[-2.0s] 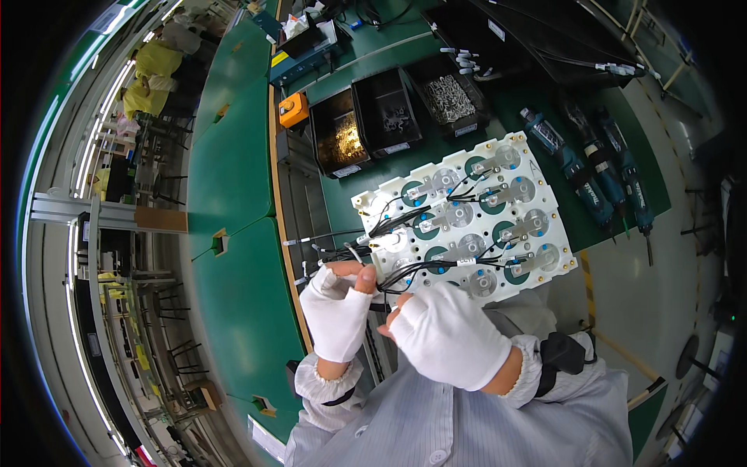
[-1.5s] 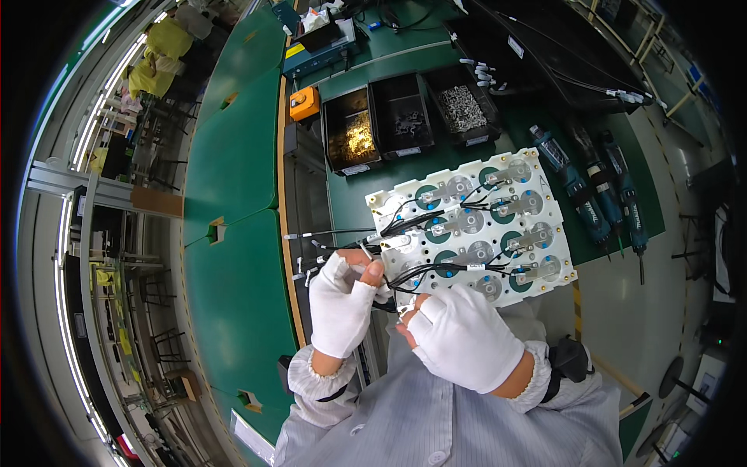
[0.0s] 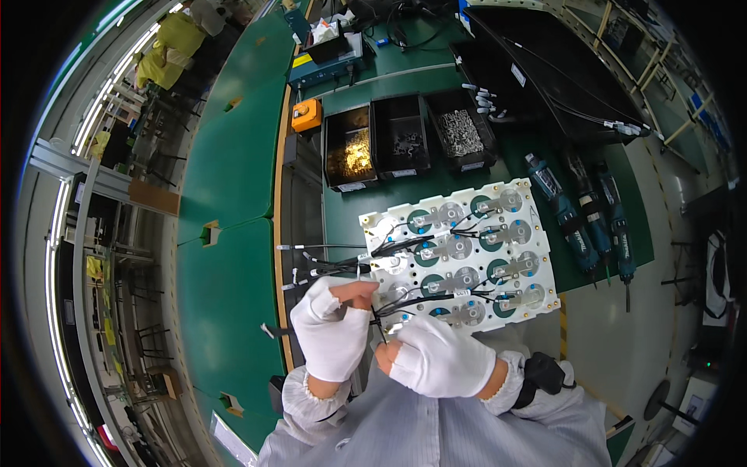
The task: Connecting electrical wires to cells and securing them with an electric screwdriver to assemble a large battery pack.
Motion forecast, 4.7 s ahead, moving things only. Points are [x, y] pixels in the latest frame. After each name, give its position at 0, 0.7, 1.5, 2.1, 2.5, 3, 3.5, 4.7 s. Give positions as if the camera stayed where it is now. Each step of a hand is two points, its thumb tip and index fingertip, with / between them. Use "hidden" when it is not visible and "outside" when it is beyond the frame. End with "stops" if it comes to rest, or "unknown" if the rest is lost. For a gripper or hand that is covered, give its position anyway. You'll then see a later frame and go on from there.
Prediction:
black cable bundle with white labels: [386, 250] [398, 245] [384, 246] [380, 253] [375, 255] [380, 241] [360, 254] [360, 254]
left hand: [365, 296]/[369, 289] [385, 247]/[378, 237] [380, 236]/[373, 237] [386, 241]/[372, 234] [376, 244]/[389, 240] [363, 223]/[357, 198] [335, 174]/[329, 156] [362, 161]/[369, 149]
right hand: [390, 361]/[387, 354] [413, 272]/[419, 265] [425, 260]/[427, 242] [420, 260]/[424, 249] [411, 256]/[415, 244] [395, 282]/[407, 280] [418, 334]/[419, 326] [397, 339]/[402, 331]

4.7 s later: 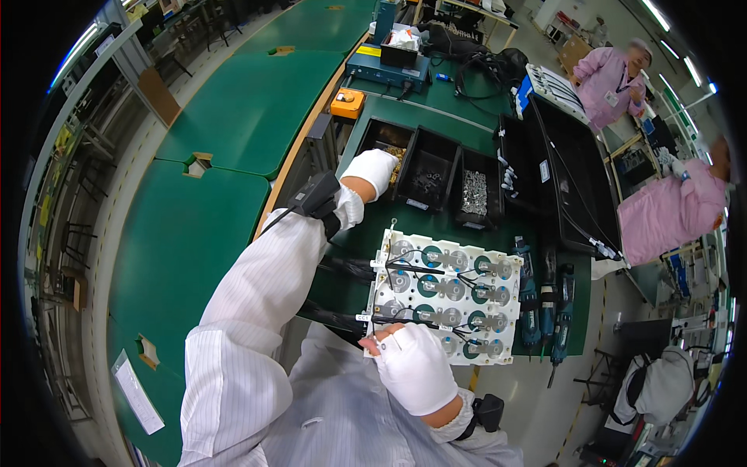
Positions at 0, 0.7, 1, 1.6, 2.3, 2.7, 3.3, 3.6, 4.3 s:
small brass terminal piece: hidden hidden hidden hidden [421, 313] [416, 323] hidden hidden [391, 342]
left hand: [380, 174]/[390, 166] [373, 176]/[372, 171] [378, 175]/[377, 173] [376, 176]/[374, 174] [411, 311]/[412, 294] [409, 321]/[411, 311] [403, 305]/[400, 306] [398, 315]/[398, 312] [357, 350]/[385, 335]
right hand: [368, 349]/[377, 343] [379, 350]/[371, 339] [384, 347]/[382, 338] [388, 343]/[385, 335] [424, 320]/[433, 311] [419, 325]/[422, 317] [413, 324]/[408, 313] [407, 327]/[407, 316] [396, 349]/[396, 341]

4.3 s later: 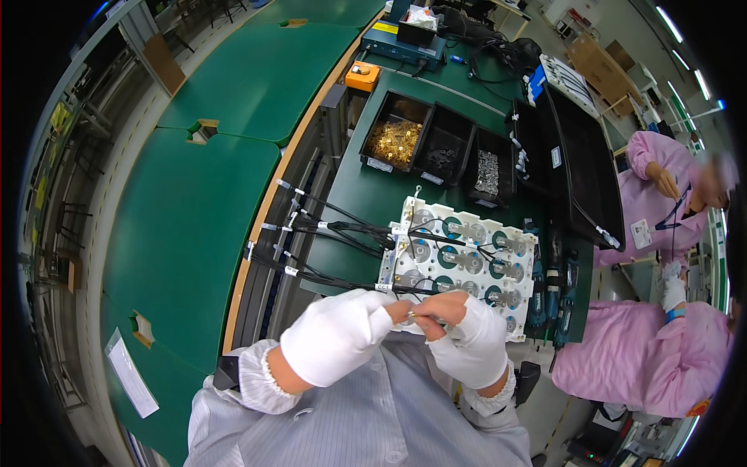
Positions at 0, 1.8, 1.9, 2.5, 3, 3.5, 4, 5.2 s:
left hand: [375, 323]/[407, 306] [354, 264]/[357, 262] [351, 266]/[355, 265] [336, 255]/[335, 252] [342, 247]/[339, 249] [367, 280]/[369, 276] [366, 260]/[366, 260] [383, 262]/[385, 261]
right hand: [417, 322]/[420, 312] [400, 329]/[392, 317] [398, 329]/[392, 317] [374, 309]/[375, 299] [378, 272]/[392, 266] [387, 278]/[393, 265] [378, 276]/[395, 275] [408, 293]/[397, 270]

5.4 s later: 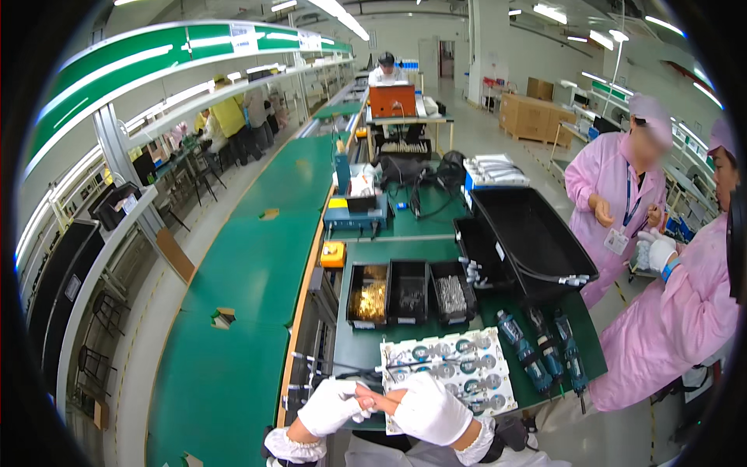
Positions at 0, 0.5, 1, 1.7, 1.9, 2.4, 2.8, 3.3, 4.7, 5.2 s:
small brass terminal piece: hidden [405, 385] [396, 394] [392, 378] [391, 379] [394, 379] [391, 377] hidden hidden hidden
left hand: [372, 397]/[377, 401] [372, 390]/[372, 387] [388, 390]/[387, 390] [385, 390]/[388, 390] [386, 391]/[389, 389] [389, 393]/[392, 392] [392, 392]/[392, 389] [377, 414]/[378, 411] [378, 394]/[375, 393] [379, 394]/[375, 394]
right hand: [394, 413]/[375, 396] [411, 389]/[410, 383] [399, 398]/[397, 390] [397, 380]/[395, 372] [395, 382]/[392, 375] [396, 382]/[396, 375] [395, 382]/[396, 374] [404, 399]/[400, 398] [387, 395]/[403, 395] [391, 391]/[405, 390]

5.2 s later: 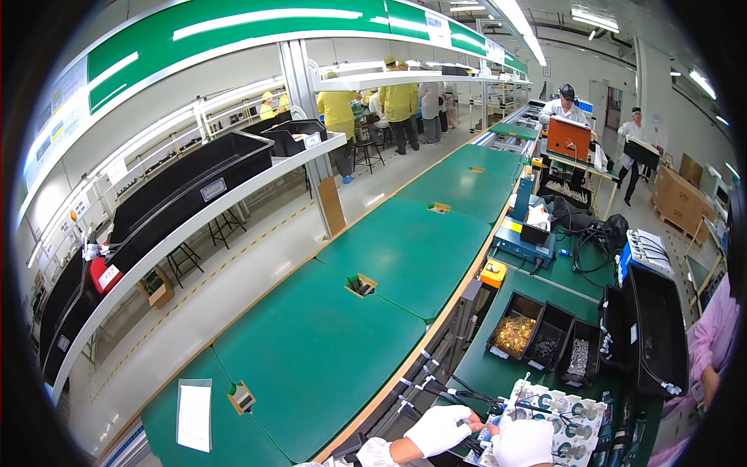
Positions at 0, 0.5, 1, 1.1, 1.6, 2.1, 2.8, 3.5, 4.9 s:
left hand: [482, 426]/[475, 423] [479, 427]/[478, 425] [476, 430]/[476, 426] [469, 428]/[469, 424] [467, 422]/[465, 420] [472, 428]/[469, 425] [482, 420]/[479, 417] [485, 416]/[483, 412] [496, 411]/[494, 409]
right hand: [496, 427]/[504, 432] [500, 431]/[506, 434] [488, 440]/[492, 437] [479, 437]/[483, 435] [476, 428]/[486, 431] [479, 436]/[491, 440] [498, 415]/[508, 412] [508, 416]/[512, 413] [514, 416]/[513, 409]

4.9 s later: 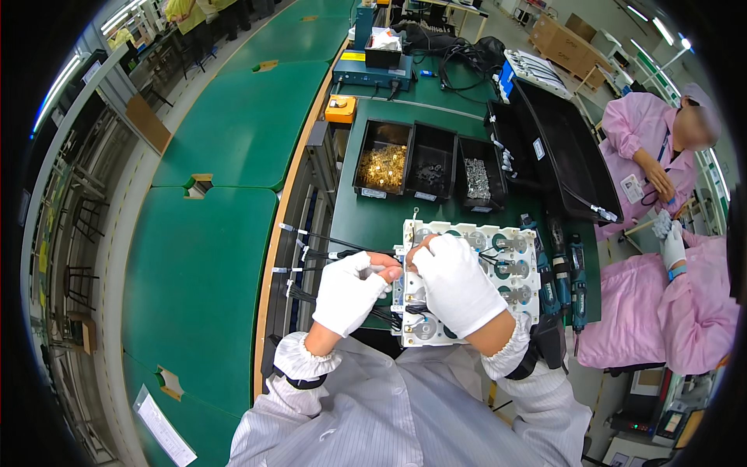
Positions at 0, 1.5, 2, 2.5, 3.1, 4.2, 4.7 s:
left hand: [397, 269]/[394, 266] [423, 275]/[432, 268] [429, 268]/[430, 257] [390, 260]/[389, 248] [390, 174]/[390, 171] [389, 172]/[388, 168] [384, 230]/[382, 229]
right hand: [423, 270]/[416, 262] [458, 270]/[457, 259] [444, 261]/[447, 250] [426, 275]/[414, 269] [417, 270]/[414, 262] [426, 231]/[426, 223] [424, 234]/[418, 227]

